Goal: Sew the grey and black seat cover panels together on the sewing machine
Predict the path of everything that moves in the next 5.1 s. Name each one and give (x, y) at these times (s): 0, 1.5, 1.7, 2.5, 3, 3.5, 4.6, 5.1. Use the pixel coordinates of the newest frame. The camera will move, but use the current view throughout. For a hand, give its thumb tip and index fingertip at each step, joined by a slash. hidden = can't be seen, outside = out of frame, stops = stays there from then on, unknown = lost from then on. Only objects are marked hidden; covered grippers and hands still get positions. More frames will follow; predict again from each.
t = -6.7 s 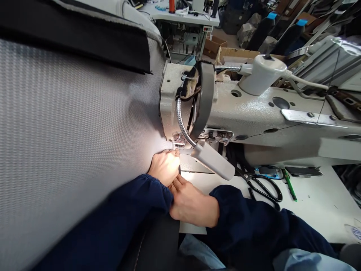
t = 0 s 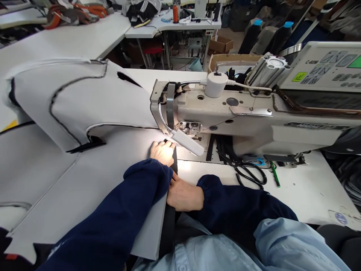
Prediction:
grey and black seat cover: (90, 154) (90, 155) (89, 157) (92, 154) (95, 150) (97, 137) (99, 133) (104, 133)
left hand: (169, 152)/(173, 149) (167, 172)/(171, 162) (171, 170)/(174, 162) (169, 175)/(173, 156) (164, 171)/(171, 155) (164, 153)/(171, 148) (169, 166)/(175, 160) (152, 178)/(165, 176)

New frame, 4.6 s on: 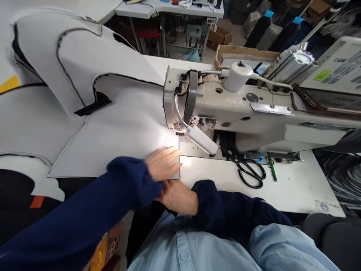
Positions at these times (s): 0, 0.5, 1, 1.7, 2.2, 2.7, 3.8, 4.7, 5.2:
grey and black seat cover: (96, 124) (101, 125) (94, 123) (92, 112) (92, 107) (80, 111) (45, 163) (75, 152) (70, 171)
left hand: (173, 162)/(179, 155) (155, 174)/(168, 171) (157, 171)/(170, 168) (162, 152)/(170, 152) (164, 139)/(171, 138) (166, 138)/(169, 137) outside/(49, 192) outside outside

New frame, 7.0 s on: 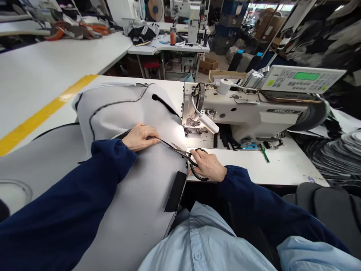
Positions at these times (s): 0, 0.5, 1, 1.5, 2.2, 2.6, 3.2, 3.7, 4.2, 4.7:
grey and black seat cover: (127, 173) (133, 166) (135, 167) (132, 167) (131, 166) (130, 167) (130, 168) (131, 168) (135, 165) (136, 169)
black-handled scissors: (191, 158) (190, 158) (190, 159) (186, 153) (186, 155) (179, 150) (181, 153) (179, 152) (226, 159) (230, 157)
left hand: (160, 140)/(158, 141) (160, 138)/(156, 142) (160, 138)/(156, 142) (156, 140)/(154, 140) (156, 140)/(152, 140) (152, 141)/(154, 136) (152, 141)/(155, 134) (153, 141)/(155, 133) (160, 143)/(157, 139) (169, 141)/(168, 145)
right hand: (188, 169)/(190, 152) (186, 170)/(190, 153) (190, 167)/(191, 156) (183, 164)/(187, 149) (185, 164)/(187, 152) (178, 162)/(182, 146) (180, 162)/(183, 150) (178, 161)/(181, 148) (229, 162)/(226, 152) (185, 159)/(183, 159)

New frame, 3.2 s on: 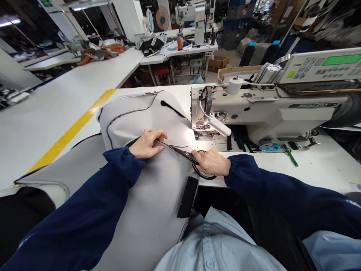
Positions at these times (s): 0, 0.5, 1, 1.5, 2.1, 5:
grey and black seat cover: (144, 173) (144, 173) (148, 171) (149, 174) (139, 166) (137, 189)
black-handled scissors: (192, 157) (190, 156) (242, 162) (247, 160) stops
thin dark fabric trimming: hidden hidden (181, 146) (184, 149) (192, 166) hidden
left hand: (163, 147)/(165, 140) (163, 147)/(165, 139) (170, 148)/(167, 144) (179, 146)/(178, 150) (189, 166)/(190, 168) (122, 124)/(124, 121)
right hand: (191, 167)/(194, 154) (188, 165)/(192, 152) (246, 166)/(242, 155) (196, 164)/(194, 163) (201, 175)/(199, 178) (178, 214)/(190, 219)

